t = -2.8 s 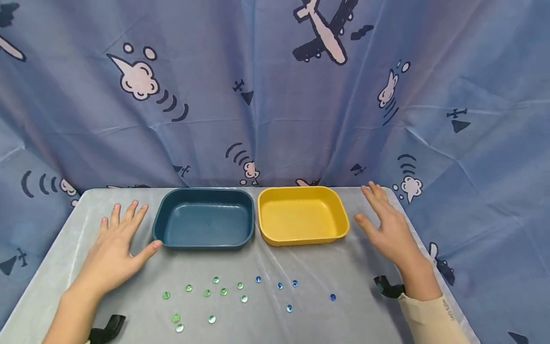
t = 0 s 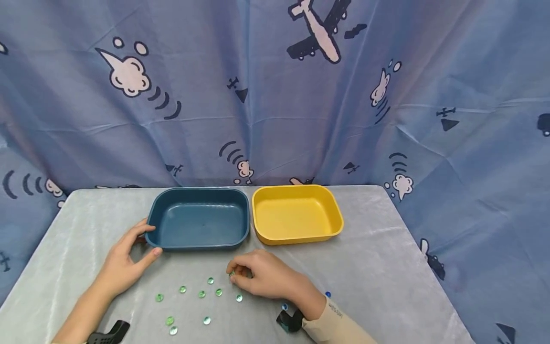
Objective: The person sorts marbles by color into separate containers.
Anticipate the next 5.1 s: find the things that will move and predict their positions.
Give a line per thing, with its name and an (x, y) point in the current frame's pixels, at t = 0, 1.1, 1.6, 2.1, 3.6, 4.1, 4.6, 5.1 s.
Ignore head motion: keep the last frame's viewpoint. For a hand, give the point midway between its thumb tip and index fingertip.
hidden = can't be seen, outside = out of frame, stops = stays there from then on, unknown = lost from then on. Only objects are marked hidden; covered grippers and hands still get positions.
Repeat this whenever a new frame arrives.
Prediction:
green glass marble: (232, 277) (221, 238) (218, 235) (226, 251) stops
right hand: (239, 278) (229, 236) (229, 236) (229, 237) (212, 274) (213, 280) stops

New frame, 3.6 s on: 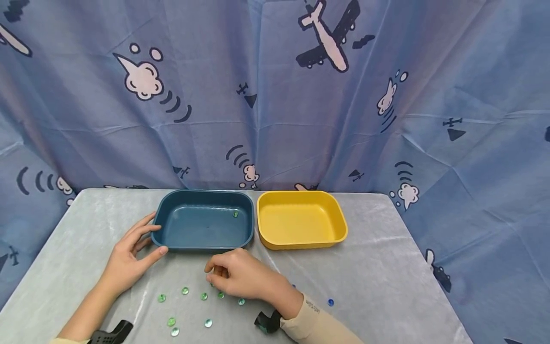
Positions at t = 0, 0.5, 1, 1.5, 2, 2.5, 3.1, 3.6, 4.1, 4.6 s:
green glass marble: (212, 282) (212, 280) (212, 282) (211, 278) (211, 274) (210, 269) (225, 248) (233, 243) (235, 241) hidden
right hand: (216, 277) (216, 283) (218, 284) (219, 284) (216, 282) (219, 270) (233, 248) (239, 242) stops

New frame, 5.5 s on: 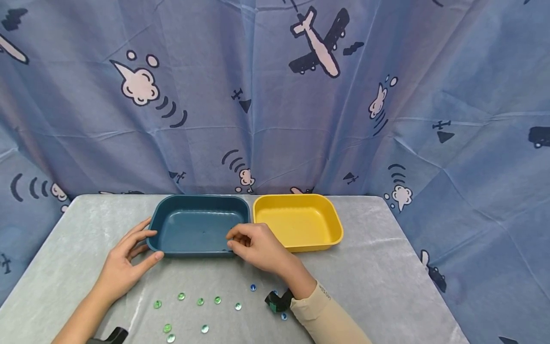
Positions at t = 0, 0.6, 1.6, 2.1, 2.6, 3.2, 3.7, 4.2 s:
green glass marble: (217, 300) (217, 300) (216, 298) (215, 297) (214, 297) (210, 294) (214, 275) (224, 255)
right hand: (237, 244) (232, 253) (222, 297) (222, 302) (224, 301) (221, 297) (221, 279) (231, 260)

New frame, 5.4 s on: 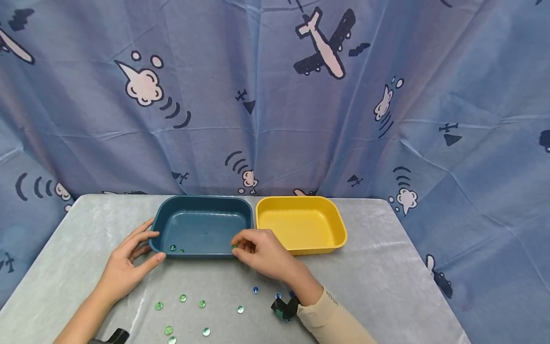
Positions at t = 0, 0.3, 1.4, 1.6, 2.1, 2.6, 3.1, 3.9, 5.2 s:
green glass marble: (235, 247) (233, 246) (221, 250) stops
right hand: (241, 249) (241, 248) (240, 248) (240, 249) (232, 256) (216, 280) (205, 305) (204, 308) (204, 303)

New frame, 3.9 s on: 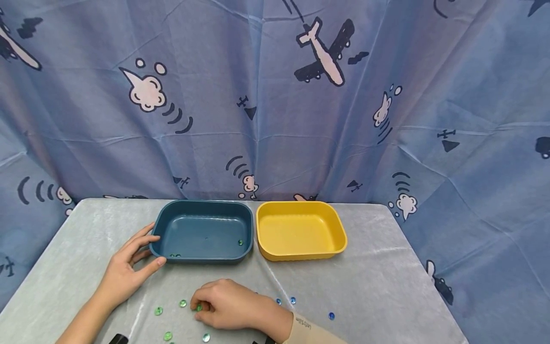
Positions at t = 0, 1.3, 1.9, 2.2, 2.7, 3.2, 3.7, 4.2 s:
green glass marble: (199, 308) (198, 303) (200, 294) (203, 286) (210, 273) (219, 261) (228, 251) (229, 251)
right hand: (204, 313) (204, 308) (207, 298) (211, 289) (217, 277) (226, 263) (234, 254) (236, 253)

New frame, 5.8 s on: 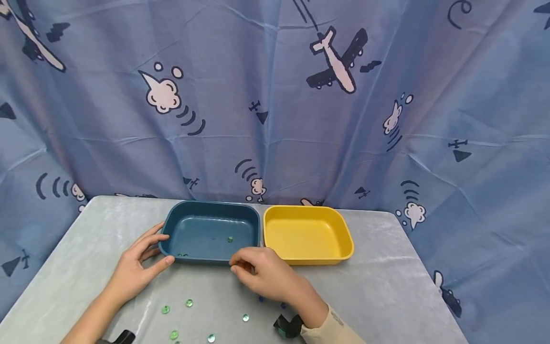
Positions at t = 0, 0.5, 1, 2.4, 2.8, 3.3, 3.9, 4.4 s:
green glass marble: (246, 317) (246, 317) hidden (239, 304) (234, 291) (228, 269) (229, 251) (229, 248)
right hand: (240, 269) (247, 295) (248, 314) (244, 308) (241, 294) (234, 271) (236, 253) (237, 250)

